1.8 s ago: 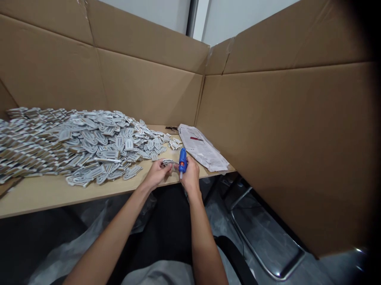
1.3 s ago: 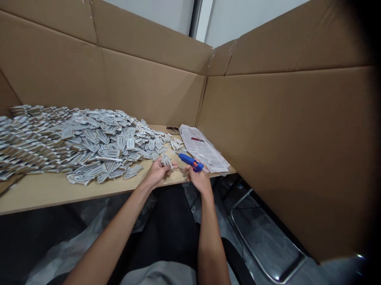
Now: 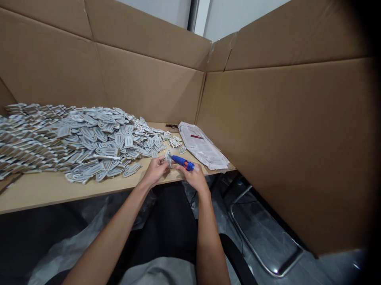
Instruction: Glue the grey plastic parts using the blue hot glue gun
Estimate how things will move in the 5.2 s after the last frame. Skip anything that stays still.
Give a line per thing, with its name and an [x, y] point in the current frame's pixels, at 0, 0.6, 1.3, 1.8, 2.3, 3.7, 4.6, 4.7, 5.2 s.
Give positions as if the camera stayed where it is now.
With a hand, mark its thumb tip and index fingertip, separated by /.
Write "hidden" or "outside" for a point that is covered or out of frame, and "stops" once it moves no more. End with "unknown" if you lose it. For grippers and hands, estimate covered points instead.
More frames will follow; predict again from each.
blue hot glue gun: [183, 162] [182, 162] [181, 164] [173, 163] [200, 154] [203, 154] [186, 164] stops
grey slotted plastic part: [168, 158] [168, 158] [167, 158] [164, 156] [180, 168] [175, 163] [169, 165] stops
left hand: [171, 165]/[174, 162] [171, 165]/[172, 163] [172, 165]/[172, 165] [171, 159]/[169, 163] [181, 171]/[177, 181] [177, 164]/[176, 164] [172, 161]/[173, 161] stops
right hand: [177, 166]/[177, 168] [176, 167]/[177, 169] [175, 167]/[175, 169] [172, 168]/[174, 167] [192, 153]/[187, 158] [194, 155]/[187, 163] [180, 168]/[181, 170] stops

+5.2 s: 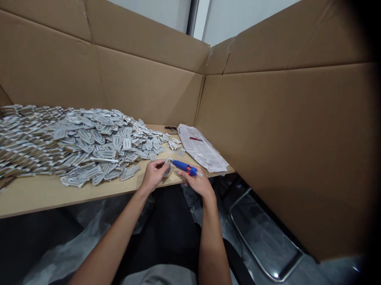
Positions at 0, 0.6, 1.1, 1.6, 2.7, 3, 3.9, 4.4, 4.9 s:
blue hot glue gun: [185, 167] [183, 168] [182, 168] [180, 170] [191, 159] [196, 157] [191, 160] [196, 157] [194, 159]
grey slotted plastic part: [167, 168] [167, 168] [167, 168] [167, 168] [173, 169] [176, 174] stops
left hand: [171, 164]/[172, 164] [172, 164]/[173, 162] [172, 164]/[173, 163] [172, 164]/[173, 167] [177, 169]/[178, 172] [180, 174]/[181, 178] [178, 170]/[178, 173] stops
right hand: [178, 172]/[179, 173] [177, 172]/[181, 177] [175, 173]/[181, 177] [173, 174]/[180, 178] [185, 161]/[184, 168] [189, 158]/[182, 168] [184, 161]/[184, 168] [191, 158]/[185, 169] [187, 160]/[184, 168]

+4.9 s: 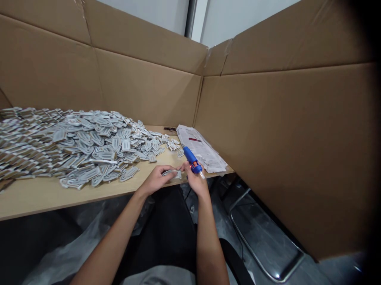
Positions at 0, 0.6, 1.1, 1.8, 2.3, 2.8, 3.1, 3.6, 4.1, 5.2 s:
blue hot glue gun: [192, 160] [193, 160] [196, 159] [191, 161] [196, 163] [203, 162] [197, 165] [194, 163] [189, 161] [179, 162]
grey slotted plastic part: [174, 173] [171, 168] [131, 155] hidden hidden hidden hidden hidden hidden hidden
grey slotted plastic part: [180, 154] [180, 154] [180, 154] [180, 154] [180, 154] [181, 153] [178, 156] [169, 166] [165, 163] [165, 166]
left hand: [179, 173]/[179, 174] [174, 167]/[174, 170] [137, 154]/[135, 153] [147, 141]/[145, 141] [159, 167]/[158, 165] [182, 158]/[182, 155] [175, 161]/[177, 160] [171, 167]/[169, 164] [172, 170]/[166, 161] [171, 172]/[169, 164]
right hand: [185, 161]/[182, 169] [186, 161]/[184, 169] [188, 161]/[189, 166] [185, 163]/[185, 165] [192, 166]/[194, 167] [199, 164]/[199, 166] [195, 169]/[197, 167] [192, 169]/[192, 164] [180, 163]/[180, 161] [172, 166]/[173, 166]

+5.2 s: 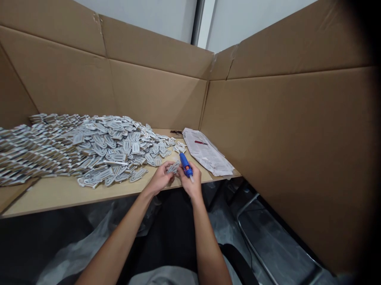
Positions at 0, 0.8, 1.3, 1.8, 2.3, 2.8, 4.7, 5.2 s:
blue hot glue gun: [186, 165] [195, 164] [195, 164] [195, 165] [187, 168] [187, 168] [186, 164] [204, 160]
grey slotted plastic part: [173, 168] [168, 165] [168, 164] [171, 161] [173, 162] [173, 164] [173, 165] [181, 173]
left hand: [178, 174]/[176, 166] [176, 167]/[172, 165] [178, 167]/[171, 165] [177, 165]/[174, 168] [178, 166]/[175, 170] [177, 165]/[175, 171] [175, 168]/[173, 169] [182, 176]/[181, 179]
right hand: [179, 168]/[180, 168] [187, 165]/[188, 169] [188, 165]/[189, 171] [189, 166]/[190, 173] [181, 171]/[184, 175] [180, 171]/[184, 178] [183, 168]/[184, 168] [196, 160]/[187, 167]

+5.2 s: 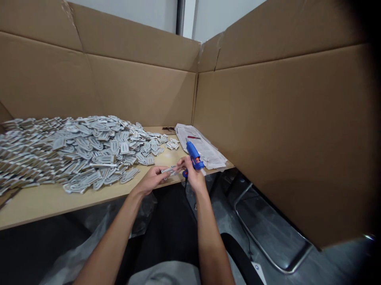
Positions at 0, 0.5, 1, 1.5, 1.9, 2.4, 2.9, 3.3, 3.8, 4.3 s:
blue hot glue gun: [194, 155] [193, 156] [190, 158] [193, 157] [196, 156] [188, 160] [190, 157] [186, 162] [179, 169] [180, 169]
grey slotted plastic part: [171, 170] [174, 171] [171, 168] [171, 168] [173, 171] [171, 168] [169, 164] [163, 164] [164, 170] [164, 170]
left hand: [173, 173]/[173, 176] [175, 175]/[174, 180] [173, 171]/[172, 173] [173, 170]/[171, 173] [174, 172]/[172, 176] [171, 166]/[169, 172] [168, 167]/[171, 167] [164, 161]/[162, 163] [167, 164]/[167, 163] [168, 166]/[168, 162]
right hand: [186, 156]/[178, 164] [186, 156]/[183, 163] [183, 160]/[183, 164] [186, 159]/[182, 171] [188, 156]/[183, 164] [178, 165]/[181, 169] [179, 160]/[183, 166] [178, 165]/[179, 166] [174, 175]/[178, 178] [173, 174]/[175, 177]

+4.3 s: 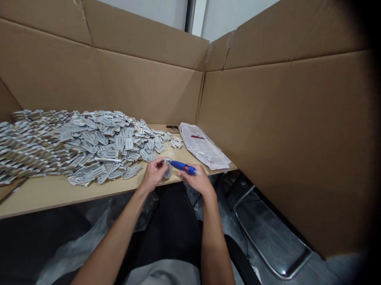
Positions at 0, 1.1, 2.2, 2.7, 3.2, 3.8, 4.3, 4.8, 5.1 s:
blue hot glue gun: [183, 167] [181, 168] [192, 157] [191, 160] [192, 158] [192, 159] [201, 159] [198, 158] [203, 158]
grey slotted plastic part: [167, 168] [166, 168] [172, 178] [172, 177] [174, 180] [173, 178] [153, 166] [126, 120] hidden
left hand: [172, 164]/[172, 160] [172, 164]/[172, 162] [176, 177]/[176, 179] [178, 175]/[179, 179] [181, 180]/[181, 184] [178, 175]/[179, 180] [161, 163]/[156, 170] [132, 120]/[132, 122] [171, 150]/[175, 141]
right hand: [177, 172]/[178, 175] [176, 172]/[175, 175] [184, 158]/[180, 163] [182, 163]/[185, 167] [184, 159]/[181, 165] [184, 162]/[186, 165] [193, 159]/[189, 167] [189, 158]/[188, 167] [195, 157]/[193, 166]

